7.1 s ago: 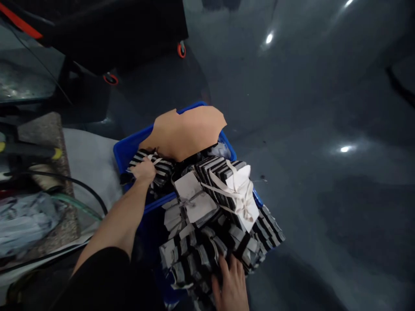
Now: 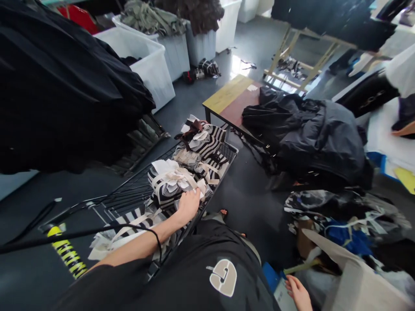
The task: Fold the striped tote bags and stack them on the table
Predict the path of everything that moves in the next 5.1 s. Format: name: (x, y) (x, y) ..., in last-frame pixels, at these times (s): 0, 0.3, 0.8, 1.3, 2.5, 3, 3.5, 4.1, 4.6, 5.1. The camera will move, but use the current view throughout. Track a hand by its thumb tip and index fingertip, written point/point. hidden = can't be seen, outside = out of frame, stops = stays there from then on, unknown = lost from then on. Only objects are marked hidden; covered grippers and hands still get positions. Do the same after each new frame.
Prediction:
grey-black striped bundle with cream ties: (186, 180) (189, 186) (191, 200) (219, 212) outside outside stops
left hand: (195, 201)/(197, 190) (195, 203)/(196, 190) (186, 204)/(184, 187) (225, 207)/(230, 203) outside/(328, 294) (296, 273)/(291, 263) (173, 177)/(170, 173) (177, 179)/(173, 170) (177, 180)/(179, 170) (183, 149)/(185, 142)
right hand: (290, 278)/(286, 277) (288, 282)/(284, 281) (266, 235)/(257, 227) (283, 262)/(271, 229) outside unknown

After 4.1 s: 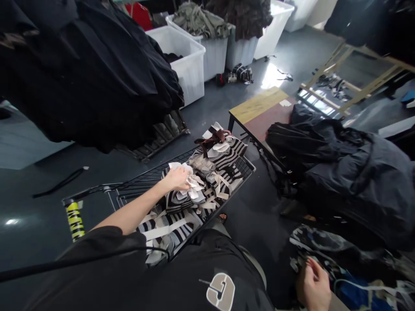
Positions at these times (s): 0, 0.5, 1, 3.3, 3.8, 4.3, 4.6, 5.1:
striped fabric bundle with brown tie: (220, 144) (220, 144) (220, 144) (286, 301) outside outside outside outside
left hand: (188, 186)/(187, 175) (188, 187)/(192, 176) (201, 158)/(204, 151) outside outside outside outside (234, 191)/(235, 185)
right hand: (308, 266)/(308, 260) (307, 270)/(306, 264) (299, 266)/(297, 259) unknown

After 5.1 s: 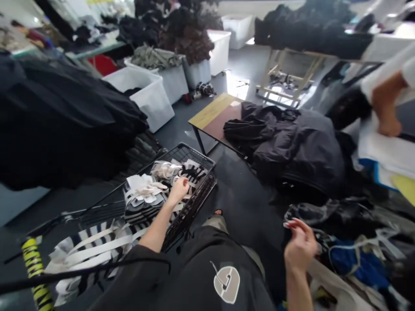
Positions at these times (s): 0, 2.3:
thick black-and-cream striped bundle: (193, 175) (238, 186)
left hand: (188, 186)/(191, 181) (232, 199)/(230, 175)
right hand: (299, 227)/(296, 222) (257, 196)/(248, 194)

